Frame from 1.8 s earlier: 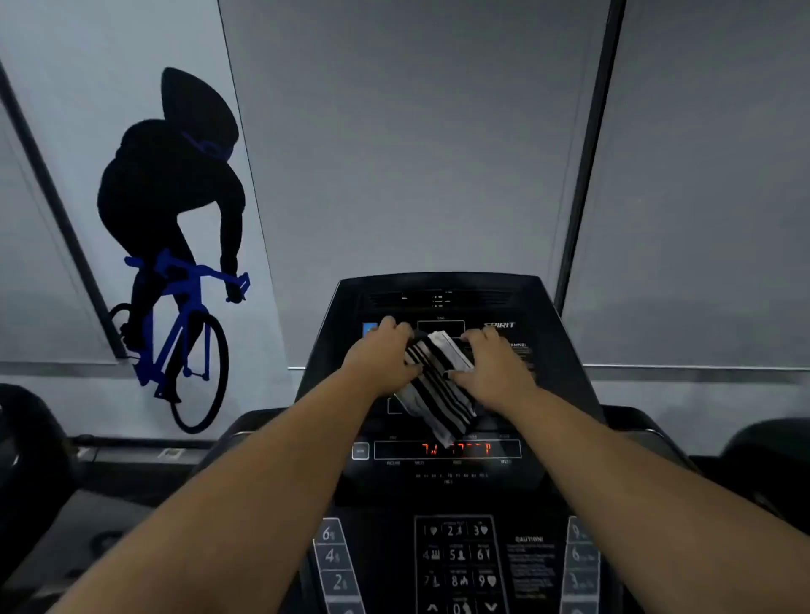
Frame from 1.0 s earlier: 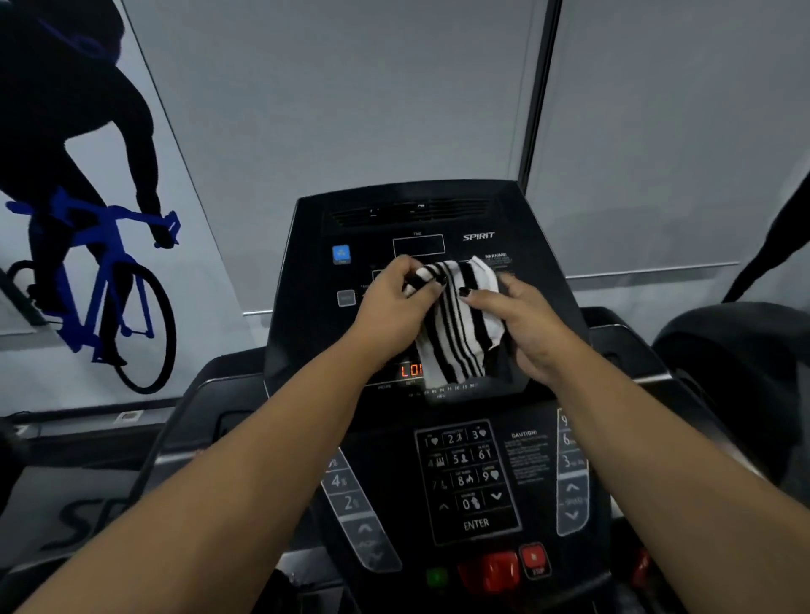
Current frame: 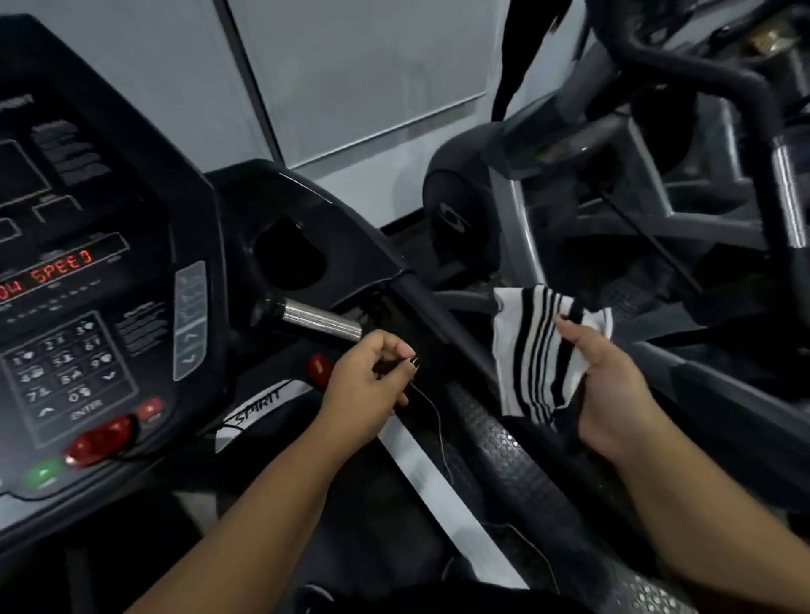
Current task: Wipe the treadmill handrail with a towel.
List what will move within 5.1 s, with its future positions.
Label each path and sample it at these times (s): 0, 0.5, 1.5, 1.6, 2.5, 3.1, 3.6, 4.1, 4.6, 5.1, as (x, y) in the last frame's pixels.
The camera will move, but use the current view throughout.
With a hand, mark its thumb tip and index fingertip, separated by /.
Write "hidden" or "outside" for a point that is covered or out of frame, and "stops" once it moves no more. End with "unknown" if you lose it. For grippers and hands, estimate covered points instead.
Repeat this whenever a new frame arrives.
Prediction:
black and white striped towel: (544, 352) (531, 413) (531, 403) (520, 393) (575, 444) (610, 488) (641, 508) (644, 512) (534, 447) (578, 480)
left hand: (411, 362)/(410, 357) (448, 420)/(448, 416) (449, 432)/(453, 427) (458, 431)/(461, 427) (459, 435)/(463, 428) (458, 420)/(463, 416) (447, 428)/(450, 424) (456, 416)/(461, 412) (444, 418)/(447, 413) (442, 424)/(445, 419)
right hand: (551, 324)/(513, 325) (516, 435)/(532, 387) (539, 384)/(532, 398) (528, 376)/(522, 382) (575, 420)/(580, 451) (602, 500)/(603, 474) (628, 488)/(601, 503) (620, 521)/(619, 513) (548, 484)/(560, 413) (588, 507)/(598, 452)

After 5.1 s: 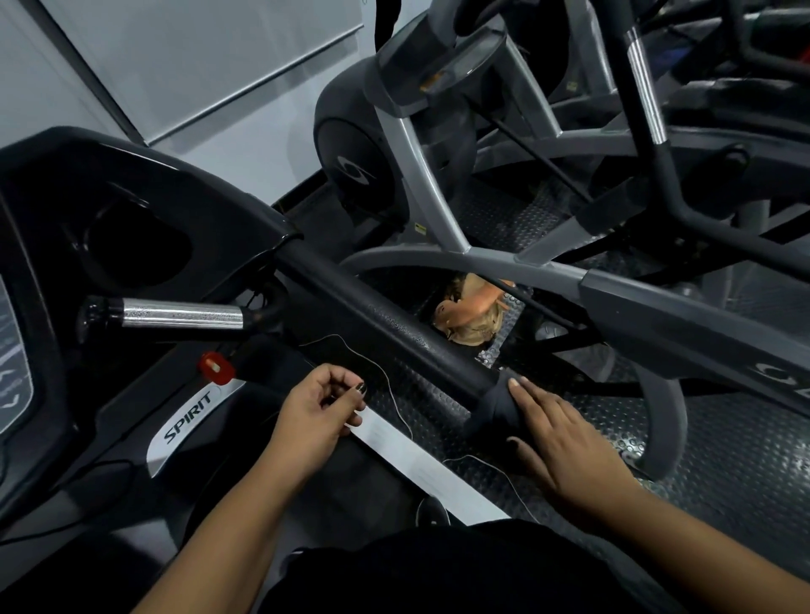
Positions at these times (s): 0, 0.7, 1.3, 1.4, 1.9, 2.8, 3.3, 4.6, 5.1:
black and white striped towel: (497, 410) (426, 352) (492, 400) (493, 404) (432, 342) (530, 394) (439, 367) (473, 388) (435, 383)
left hand: (356, 393)/(358, 387) (361, 389)/(363, 385) (356, 390)/(358, 385) (357, 389)/(359, 383) (365, 396)/(367, 392) (376, 403)/(380, 396) (350, 419)/(351, 413) (481, 386)/(504, 401) (411, 356)/(442, 360)
right hand: (508, 434)/(513, 378) (422, 377)/(438, 332) (496, 425)/(508, 376) (493, 436)/(508, 371) (423, 349)/(439, 356) (526, 385)/(532, 413) (441, 396)/(459, 338) (513, 393)/(492, 349) (587, 361)/(572, 350)

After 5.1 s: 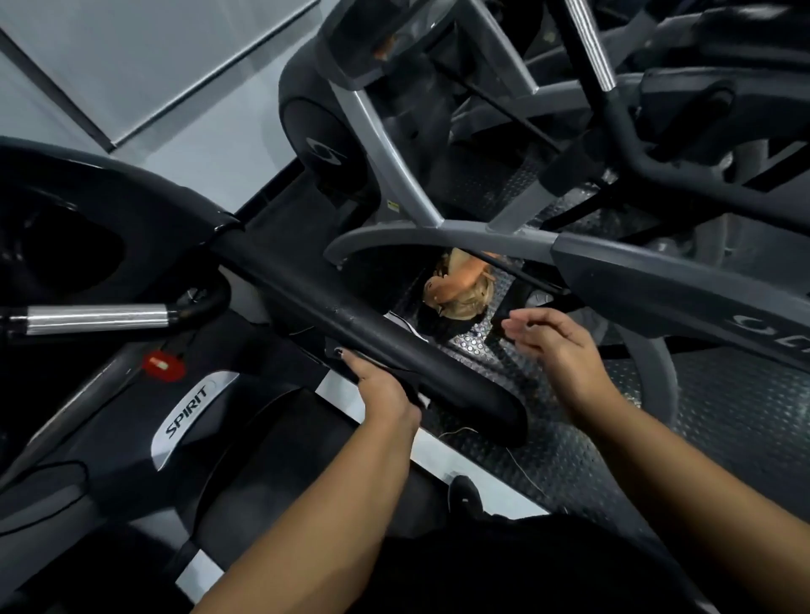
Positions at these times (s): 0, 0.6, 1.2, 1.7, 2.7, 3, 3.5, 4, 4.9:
black and white striped towel: (377, 363) (457, 421) (422, 337) (489, 447) (466, 358) (482, 447) (481, 462) (410, 332) (379, 338)
left hand: (346, 338)/(387, 340) (408, 373)/(446, 367) (364, 359)/(406, 344) (436, 385)/(489, 393) (412, 367)/(447, 362) (442, 377)/(491, 387) (467, 414)/(506, 429) (430, 363)/(423, 339) (363, 416)/(363, 377)
right hand: (527, 329)/(511, 319) (564, 342)/(545, 343) (587, 354)/(560, 358) (578, 346)/(554, 346) (587, 350)/(555, 352) (575, 347)/(549, 348) (597, 334)/(565, 338) (585, 295)/(552, 291) (376, 338)/(382, 294)

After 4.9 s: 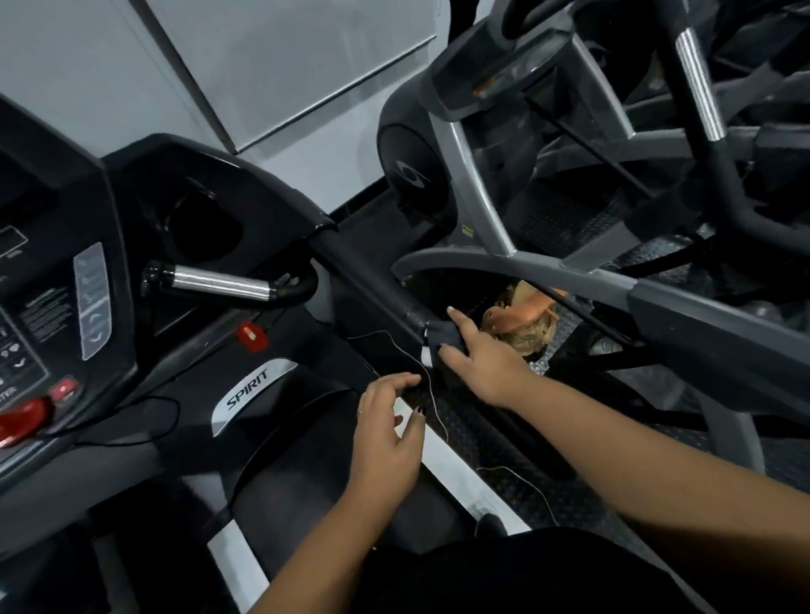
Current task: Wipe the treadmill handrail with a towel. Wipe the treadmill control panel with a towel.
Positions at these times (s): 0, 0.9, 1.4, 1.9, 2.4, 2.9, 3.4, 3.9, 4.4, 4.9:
black and white striped towel: (442, 346) (488, 393) (430, 330) (497, 394) (460, 367) (372, 292) (396, 321) (364, 287) (364, 290) (409, 332)
left hand: (418, 413)/(424, 376) (417, 405)/(429, 385) (361, 386)/(369, 367) (335, 356)/(342, 338) (331, 349)/(339, 333) (321, 336)/(329, 323) (234, 207)/(246, 199) (141, 239)/(149, 231) (173, 255)/(171, 259) (179, 264)/(175, 261)
right hand: (440, 344)/(451, 306) (495, 424)/(505, 377) (426, 316)/(442, 327) (487, 352)/(484, 379) (454, 404)/(475, 348) (388, 323)/(381, 261) (405, 349)/(406, 289) (356, 303)/(380, 252) (344, 302)/(376, 276) (400, 361)/(427, 304)

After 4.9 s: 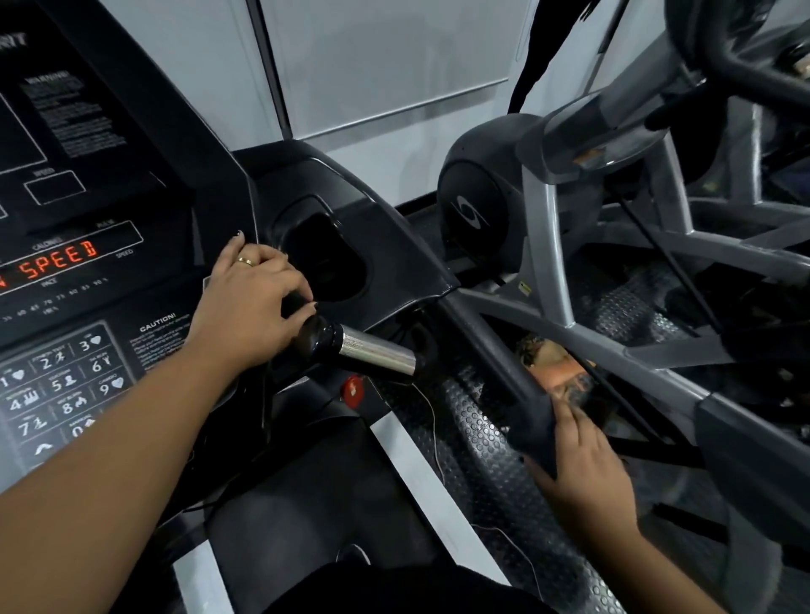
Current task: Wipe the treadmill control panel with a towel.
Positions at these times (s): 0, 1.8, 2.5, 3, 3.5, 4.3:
black and white striped towel: (535, 429) (551, 420) hidden hidden hidden (539, 408)
left hand: (314, 306)/(308, 301) (309, 292)/(300, 295) stops
right hand: (522, 460)/(560, 402) (561, 519)/(535, 457) unknown

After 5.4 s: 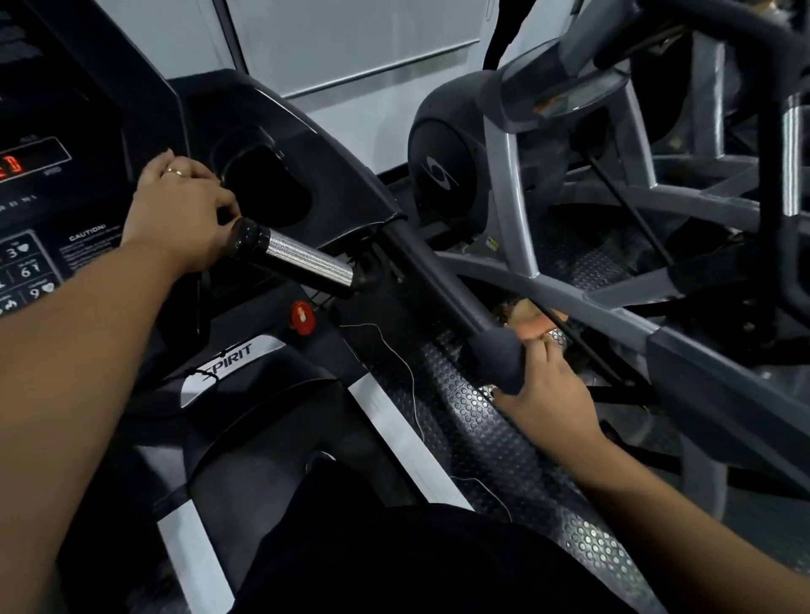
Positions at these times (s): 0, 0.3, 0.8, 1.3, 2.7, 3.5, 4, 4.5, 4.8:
black and white striped towel: (497, 358) (524, 390) (476, 341) (552, 426) (400, 240) (406, 240) (390, 242) (408, 245) (419, 243)
right hand: (494, 394)/(522, 347) (513, 418)/(547, 365) (477, 373)/(503, 322) (585, 464)/(586, 407) (390, 254)/(423, 246) (393, 230)/(406, 233) (385, 235)/(411, 224) (413, 217)/(402, 238) (414, 218)/(401, 236)

